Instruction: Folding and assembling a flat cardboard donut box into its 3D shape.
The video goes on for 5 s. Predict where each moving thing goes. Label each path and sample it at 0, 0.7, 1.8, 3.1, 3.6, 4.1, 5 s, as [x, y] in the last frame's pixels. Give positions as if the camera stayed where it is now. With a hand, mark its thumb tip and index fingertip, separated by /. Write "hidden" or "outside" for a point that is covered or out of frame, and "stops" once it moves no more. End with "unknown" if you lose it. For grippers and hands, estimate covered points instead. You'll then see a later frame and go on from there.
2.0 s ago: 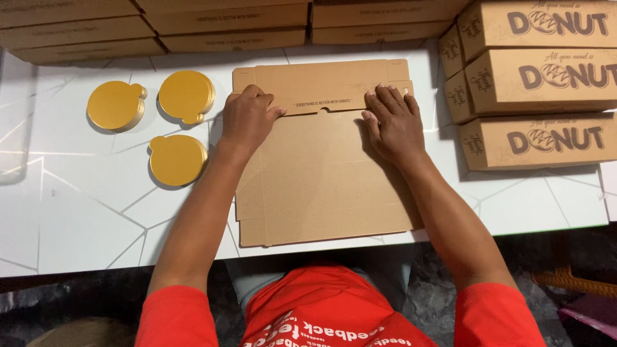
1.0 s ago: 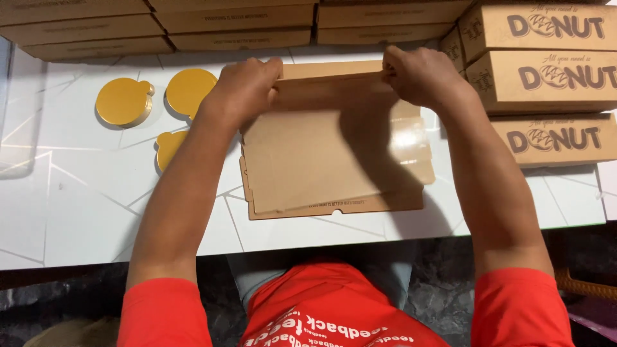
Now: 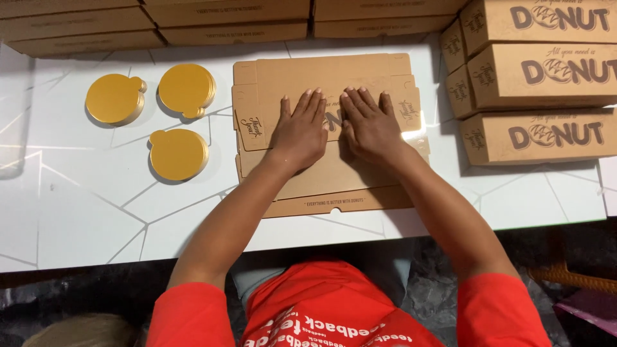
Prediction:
flat brown cardboard donut box: [331, 138] [329, 139] [327, 143] [332, 133] [332, 132] [334, 130] [332, 120]
left hand: [326, 126]/[323, 101] [292, 127]/[282, 101] [327, 200]/[319, 157] [328, 173]/[327, 148] [295, 185]/[282, 154] [275, 171]/[285, 153] [282, 139]/[276, 133]
right hand: [345, 123]/[343, 95] [373, 114]/[378, 90] [366, 128]/[362, 109] [351, 172]/[341, 150] [387, 175]/[387, 148] [394, 161]/[386, 139] [394, 147]/[387, 141]

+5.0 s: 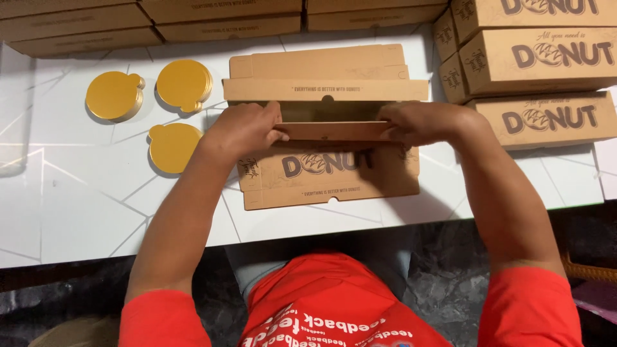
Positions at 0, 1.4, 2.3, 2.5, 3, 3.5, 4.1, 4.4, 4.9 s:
flat brown cardboard donut box: [328, 111] [323, 99] [321, 99] [322, 99] [324, 99] [326, 96] [325, 116] stops
left hand: [279, 131]/[273, 125] [325, 124]/[311, 88] [316, 127]/[296, 87] [310, 126]/[289, 88] [289, 124]/[266, 87] [257, 119]/[260, 103] [264, 175]/[259, 161] [283, 205]/[275, 192] [285, 194]/[277, 175]
right hand: [389, 135]/[382, 131] [334, 119]/[335, 91] [331, 127]/[338, 93] [331, 129]/[338, 93] [368, 129]/[379, 95] [391, 116]/[392, 108] [413, 168]/[413, 151] [419, 174]/[417, 167] [402, 169]/[429, 156]

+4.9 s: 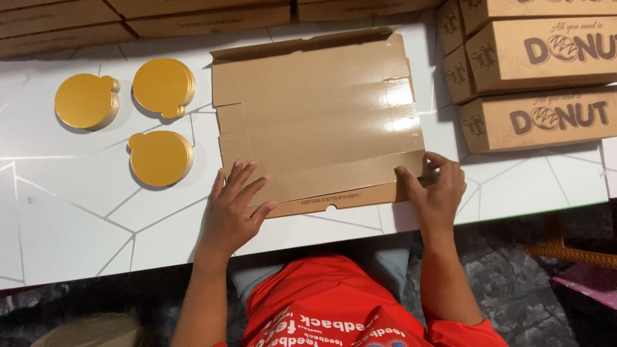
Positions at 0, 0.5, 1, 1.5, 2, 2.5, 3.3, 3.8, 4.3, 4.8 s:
left hand: [278, 202]/[268, 182] [279, 203]/[271, 184] [309, 185]/[301, 138] [320, 176]/[315, 127] [326, 173]/[320, 126] stops
right hand: [401, 170]/[429, 157] [376, 191]/[385, 165] [384, 174]/[386, 160] [389, 166]/[417, 153] [389, 153]/[421, 127] [386, 157]/[392, 113] [391, 133]/[392, 125] [380, 116]/[418, 85] [382, 146]/[392, 120] [379, 155]/[389, 126]

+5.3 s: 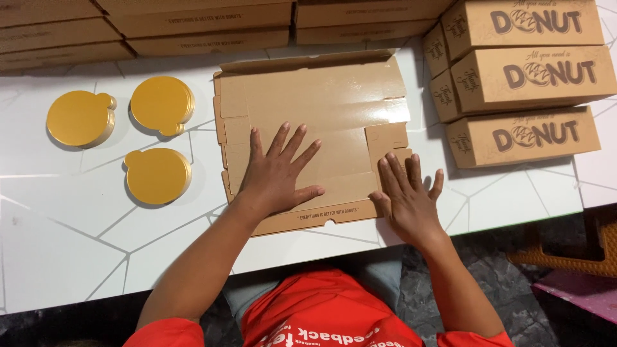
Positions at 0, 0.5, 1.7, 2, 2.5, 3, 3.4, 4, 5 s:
right hand: [375, 192]/[384, 163] [364, 158]/[373, 131] [365, 173]/[375, 144] [360, 159]/[372, 127] [358, 172]/[367, 138] [359, 169]/[369, 134] [357, 170]/[370, 135] [362, 174]/[376, 137] [361, 161]/[375, 127]

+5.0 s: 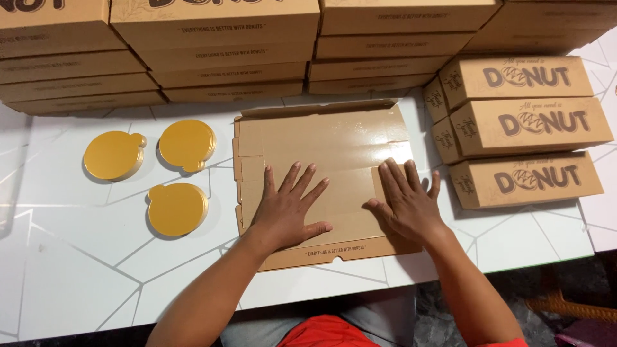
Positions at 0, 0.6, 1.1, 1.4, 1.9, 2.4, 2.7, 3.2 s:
right hand: [368, 200]/[381, 168] [374, 208]/[383, 179] [373, 218]/[383, 189] [374, 187]/[383, 162] [390, 165]/[416, 144] [380, 171]/[383, 153] [373, 178]/[380, 153] [361, 190]/[380, 156]

